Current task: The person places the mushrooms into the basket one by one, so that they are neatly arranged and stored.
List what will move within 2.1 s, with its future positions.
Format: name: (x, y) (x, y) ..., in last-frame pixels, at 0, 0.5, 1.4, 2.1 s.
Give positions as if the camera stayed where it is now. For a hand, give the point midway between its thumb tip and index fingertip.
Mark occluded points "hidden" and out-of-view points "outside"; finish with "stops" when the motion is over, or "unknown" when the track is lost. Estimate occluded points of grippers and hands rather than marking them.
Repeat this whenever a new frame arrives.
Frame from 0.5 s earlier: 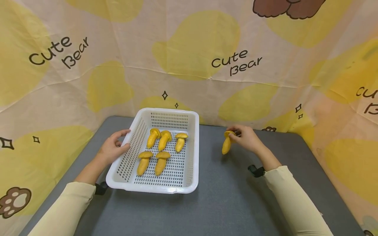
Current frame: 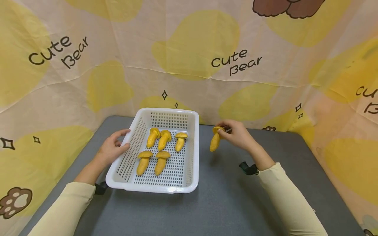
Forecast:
yellow mushroom: (216, 140) (201, 144) (178, 159) (175, 162)
right hand: (215, 129) (199, 133) (173, 149) (170, 152)

